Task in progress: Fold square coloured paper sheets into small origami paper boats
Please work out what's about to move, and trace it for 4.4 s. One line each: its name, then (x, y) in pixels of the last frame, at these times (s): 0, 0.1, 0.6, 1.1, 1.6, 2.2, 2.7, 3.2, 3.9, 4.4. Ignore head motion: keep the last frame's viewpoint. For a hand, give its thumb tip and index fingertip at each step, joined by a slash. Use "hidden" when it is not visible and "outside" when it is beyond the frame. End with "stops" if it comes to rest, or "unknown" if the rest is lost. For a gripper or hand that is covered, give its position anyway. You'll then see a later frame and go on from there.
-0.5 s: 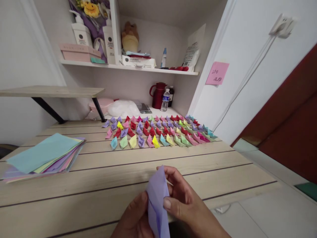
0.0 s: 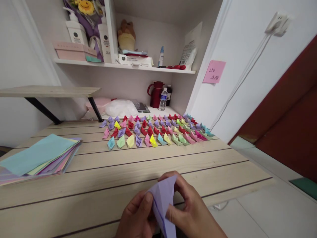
purple origami paper: (163, 202) (165, 201) (160, 202) (150, 206) (150, 209) (150, 209) (151, 207) (151, 205) (149, 208) (153, 207)
right hand: (166, 209)/(160, 188) (167, 204)/(166, 197) (166, 194)/(170, 194) (169, 204)/(158, 198) (165, 207)/(150, 198) (161, 226)/(150, 199) (158, 206)/(153, 200) (155, 214)/(153, 202) (157, 194)/(160, 198) (160, 194)/(148, 179)

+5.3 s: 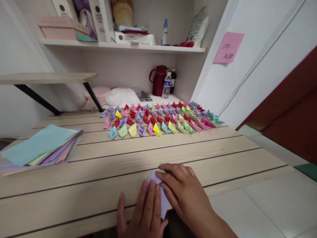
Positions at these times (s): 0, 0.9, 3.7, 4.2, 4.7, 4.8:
purple origami paper: (158, 190) (158, 189) (170, 219) (157, 214) (158, 208) (158, 208)
left hand: (160, 207)/(162, 188) (152, 210)/(161, 190) unknown
right hand: (165, 182)/(155, 174) (170, 203)/(161, 188) (168, 214)/(161, 212) (173, 220)/(162, 203) (175, 209)/(163, 200) (175, 208)/(165, 203)

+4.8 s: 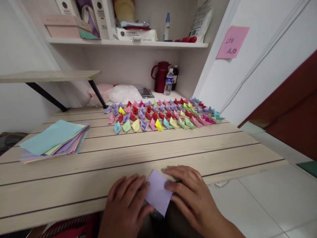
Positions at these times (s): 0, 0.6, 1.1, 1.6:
purple origami paper: (158, 191) (154, 182) (155, 180) (156, 179)
left hand: (151, 204)/(152, 187) (143, 185)/(143, 189) (143, 187)/(141, 189) (156, 204)/(161, 189)
right hand: (174, 192)/(165, 188) (163, 179)/(166, 183) (163, 178)/(163, 173) (163, 179)/(161, 174)

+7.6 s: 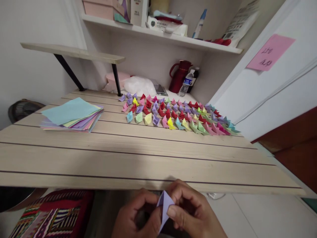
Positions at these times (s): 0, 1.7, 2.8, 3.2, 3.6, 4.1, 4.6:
purple origami paper: (165, 208) (171, 190) (166, 173) (169, 175) (166, 175) (170, 176) (172, 183)
right hand: (167, 211)/(172, 215) (177, 186)/(168, 179) (178, 175)/(169, 174) (177, 187)/(167, 177) (175, 194)/(166, 178) (182, 188)/(174, 170) (179, 188)/(169, 176)

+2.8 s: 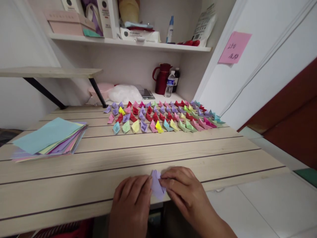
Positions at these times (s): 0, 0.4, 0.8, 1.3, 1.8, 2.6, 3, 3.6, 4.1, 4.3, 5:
purple origami paper: (157, 184) (160, 185) (158, 185) (162, 186) (165, 193) stops
left hand: (146, 192)/(153, 180) (146, 193)/(156, 182) (138, 201)/(151, 183) (151, 199)/(162, 184) (153, 202)/(163, 191) (156, 198)/(163, 192) (158, 199)/(163, 191) (159, 200)/(164, 192) (156, 196)/(160, 193) (155, 193)/(155, 195) (153, 200)/(159, 193)
right hand: (169, 184)/(160, 185) (169, 198)/(158, 188) (170, 205)/(158, 189) (175, 197)/(164, 179) (172, 198)/(161, 186) (171, 201)/(163, 190) (171, 197)/(163, 191) (170, 196)/(165, 192) (171, 185)/(167, 187) (168, 183)/(170, 188) (172, 189)/(170, 189)

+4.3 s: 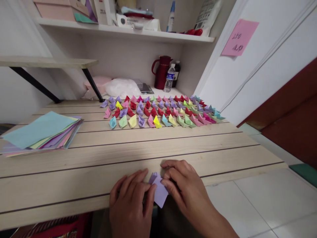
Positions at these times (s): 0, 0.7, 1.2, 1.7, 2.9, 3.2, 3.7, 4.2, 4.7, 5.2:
left hand: (150, 188)/(151, 191) (149, 196)/(155, 188) (143, 196)/(158, 191) (148, 191)/(154, 190) (153, 181)/(152, 183) (153, 180)/(151, 181) (146, 191)/(148, 177) (143, 205)/(162, 182) (146, 205)/(161, 182) unknown
right hand: (164, 179)/(166, 184) (168, 184)/(166, 185) (168, 185)/(158, 183) (169, 185)/(160, 190) (167, 174)/(168, 180) (166, 175)/(168, 176) (166, 176)/(157, 172) (182, 181)/(169, 168) (174, 202)/(160, 185) unknown

